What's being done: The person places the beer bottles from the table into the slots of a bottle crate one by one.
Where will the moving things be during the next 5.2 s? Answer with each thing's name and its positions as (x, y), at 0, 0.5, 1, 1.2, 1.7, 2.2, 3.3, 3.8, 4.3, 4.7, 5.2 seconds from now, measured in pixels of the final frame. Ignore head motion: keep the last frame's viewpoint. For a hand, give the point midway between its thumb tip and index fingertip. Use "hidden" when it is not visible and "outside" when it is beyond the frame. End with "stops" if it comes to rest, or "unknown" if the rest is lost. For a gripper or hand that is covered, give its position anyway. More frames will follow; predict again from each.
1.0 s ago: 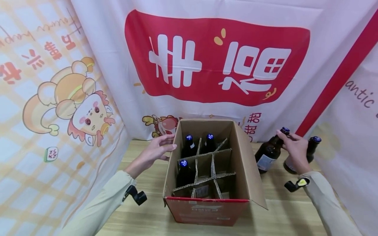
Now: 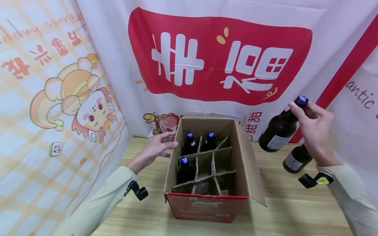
dark beer bottle with blue cap: (281, 128) (264, 126) (243, 129) (235, 132) (211, 144) (208, 148) (212, 149) (225, 148) (220, 153) (222, 158) (224, 164)
right hand: (288, 103) (278, 93) (248, 96) (238, 100) (209, 114) (206, 128) (212, 130) (218, 132) (215, 138) (219, 147) (223, 158)

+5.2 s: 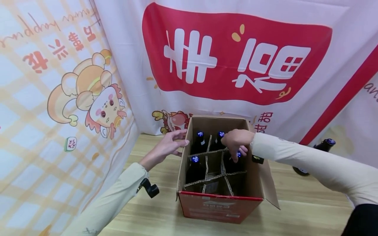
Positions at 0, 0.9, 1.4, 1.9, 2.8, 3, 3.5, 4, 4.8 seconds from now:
dark beer bottle with blue cap: (314, 157) (314, 157) (314, 157) (314, 157) (314, 158) (313, 159) (311, 159) (310, 156) (307, 164)
right hand: (235, 158) (230, 139) (238, 130) (263, 127) (323, 136) (324, 136) (326, 138) (319, 138) (312, 141)

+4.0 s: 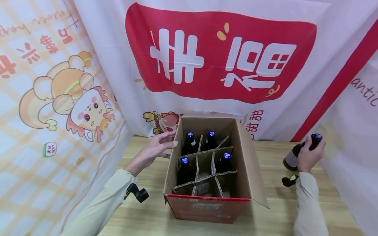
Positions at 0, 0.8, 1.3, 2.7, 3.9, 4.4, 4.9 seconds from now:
dark beer bottle with blue cap: (298, 154) (294, 162) (292, 150) (234, 140) (201, 181) (203, 189) (204, 191)
right hand: (309, 135) (301, 138) (299, 124) (236, 101) (189, 168) (199, 183) (204, 189)

